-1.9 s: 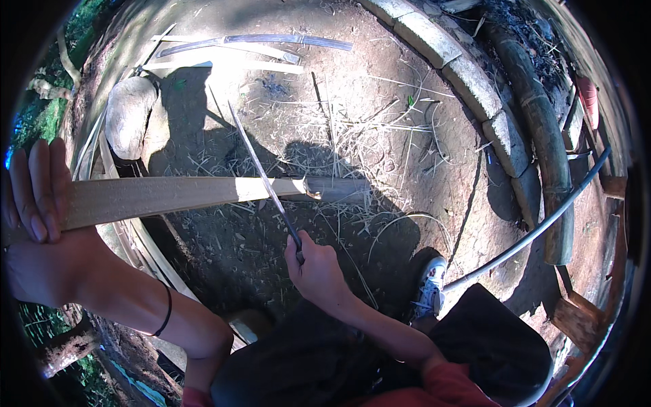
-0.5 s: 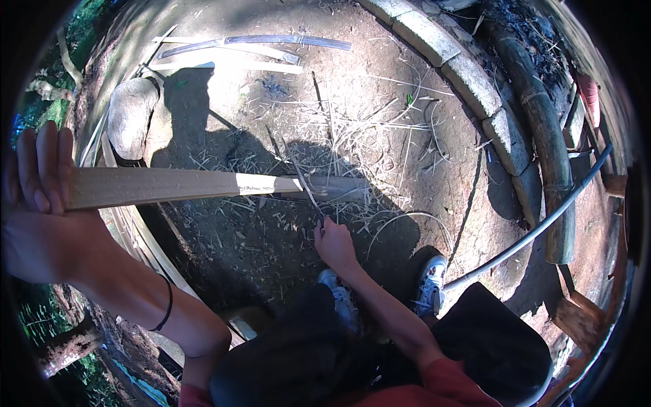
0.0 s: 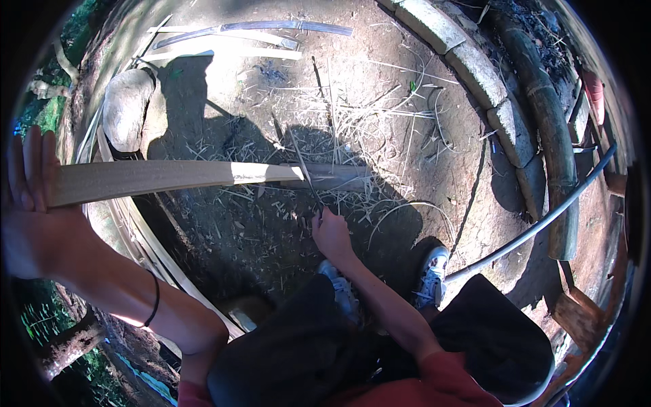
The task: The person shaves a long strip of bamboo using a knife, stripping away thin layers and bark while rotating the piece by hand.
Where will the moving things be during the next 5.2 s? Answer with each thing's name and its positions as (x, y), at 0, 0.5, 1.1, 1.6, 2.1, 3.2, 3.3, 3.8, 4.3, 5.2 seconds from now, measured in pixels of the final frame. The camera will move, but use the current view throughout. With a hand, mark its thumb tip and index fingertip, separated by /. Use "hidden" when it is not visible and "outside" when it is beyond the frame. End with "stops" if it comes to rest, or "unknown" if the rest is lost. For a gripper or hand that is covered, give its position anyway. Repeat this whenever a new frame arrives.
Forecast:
long flat bamboo strip: (142, 182) (144, 179) (133, 192) (78, 218) (87, 268) (116, 273) (111, 279) (116, 257) (114, 264) (111, 265)
large knife with wooden handle: (309, 183) (297, 189) (255, 190) (243, 168) (218, 197) (234, 185) (289, 179) (291, 175) (293, 175) (305, 175)
right hand: (313, 218)/(319, 222) (305, 220)/(311, 224) (274, 244)/(279, 248) (259, 230)/(269, 236) (249, 261)/(258, 259) (272, 244)/(278, 243) (300, 221)/(305, 226) (301, 211)/(306, 217) (304, 211)/(311, 214) (314, 212)/(321, 215)

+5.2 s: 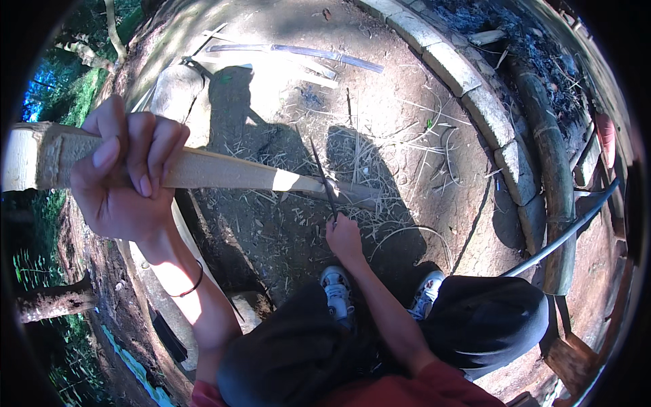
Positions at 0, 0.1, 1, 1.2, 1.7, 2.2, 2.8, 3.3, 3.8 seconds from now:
long flat bamboo strip: (203, 170) (198, 170) (200, 142) (204, 152) (213, 174) (195, 166) (191, 174) (186, 177) (185, 176)
left hand: (96, 147)/(108, 168) (95, 149)/(106, 169) (80, 94)/(113, 86) (66, 106)/(111, 111) (71, 135)/(107, 161) (82, 120)/(106, 140) (89, 125)/(114, 147) (82, 134)/(106, 158) (82, 134)/(109, 153)

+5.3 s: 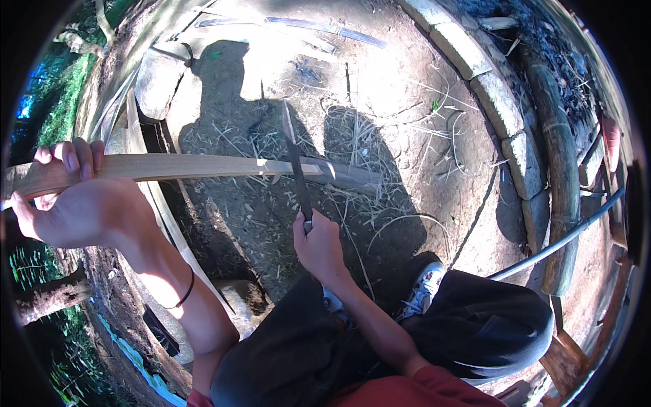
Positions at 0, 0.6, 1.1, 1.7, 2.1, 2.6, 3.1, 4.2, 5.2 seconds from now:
long flat bamboo strip: (158, 167) (169, 163) (177, 158) (168, 158) (172, 164) (178, 157) (173, 154) (165, 154) (95, 135)
large knife with wooden handle: (300, 179) (307, 177) (304, 172) (300, 169) (293, 168) (305, 169) (325, 171) (324, 172) (351, 142)
right hand: (300, 216)/(303, 223) (310, 215)/(314, 222) (306, 212)/(309, 216) (304, 207)/(307, 212) (300, 208)/(305, 213) (311, 208)/(316, 213) (326, 199)/(330, 204) (323, 205)/(327, 208) (347, 180)/(351, 190)

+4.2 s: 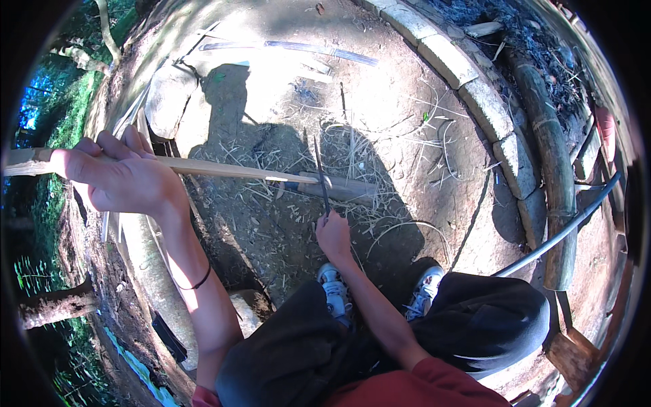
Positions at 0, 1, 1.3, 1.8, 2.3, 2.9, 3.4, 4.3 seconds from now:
long flat bamboo strip: (183, 166) (122, 148) (111, 89) outside outside outside (512, 4) (319, 65)
large knife with wooden handle: (322, 186) (344, 156) (384, 18) hidden hidden hidden hidden outside
left hand: (58, 162)/(98, 154) (65, 156)/(108, 110) (85, 99)/(132, 79) outside outside/(338, 18) (311, 56)/(337, 51) (340, 213)/(367, 244) (188, 174)/(173, 125)
right hand: (323, 216)/(327, 219) (342, 191)/(347, 201) (369, 54)/(373, 76) unknown

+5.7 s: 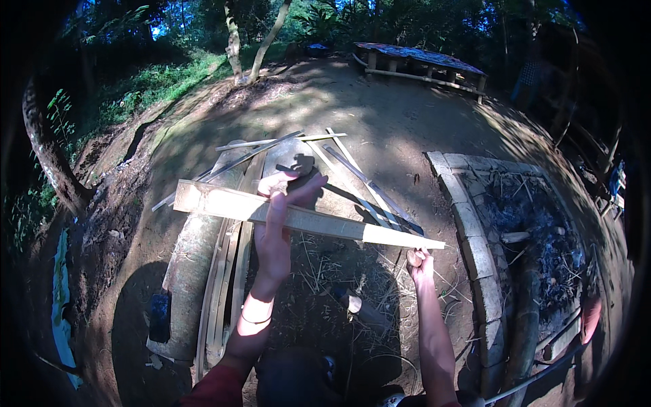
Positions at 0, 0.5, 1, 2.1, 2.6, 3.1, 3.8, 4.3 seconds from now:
long flat bamboo strip: (315, 222) (377, 152) (514, 170) (495, 183) (512, 184) (485, 198) (470, 185) (480, 198)
large knife with wooden handle: (417, 242) (409, 277) (483, 233) (486, 217) (462, 211) (463, 226) (452, 225) (441, 245)
left hand: (272, 190)/(297, 175) (264, 60)/(317, 77) (507, 45)/(509, 112) (491, 41)/(497, 108) (534, 24)/(499, 86) (486, 40)/(502, 86) (462, 41)/(478, 70) (474, 44)/(498, 74)
right hand: (422, 244)/(422, 243) (408, 286)/(395, 293) (478, 261)/(461, 279) (482, 231)/(474, 255) (454, 242)/(448, 261) (456, 253)/(451, 267) (447, 249)/(443, 266) (436, 265)/(436, 277)

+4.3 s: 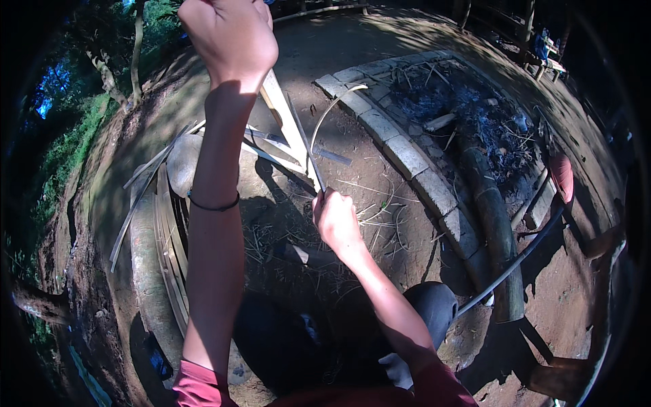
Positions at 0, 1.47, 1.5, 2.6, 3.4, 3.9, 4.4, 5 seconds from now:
long flat bamboo strip: (282, 110) (266, 110) (256, 111) (251, 113) (257, 82) (281, 96) (268, 106) (202, 147)
large knife with wooden handle: (313, 168) (324, 193) (319, 190) (337, 223) (363, 154) (341, 124) (315, 172) (282, 194)
left hand: outside outside outside outside/(184, 9) outside outside (180, 1)/outside (72, 77)/(120, 109)
right hand: (317, 190)/(326, 200) (321, 205)/(323, 216) (317, 203)/(317, 216) (337, 232)/(345, 241) (362, 180)/(347, 189) (341, 152)/(334, 171) (316, 190)/(320, 206) (285, 226)/(291, 234)

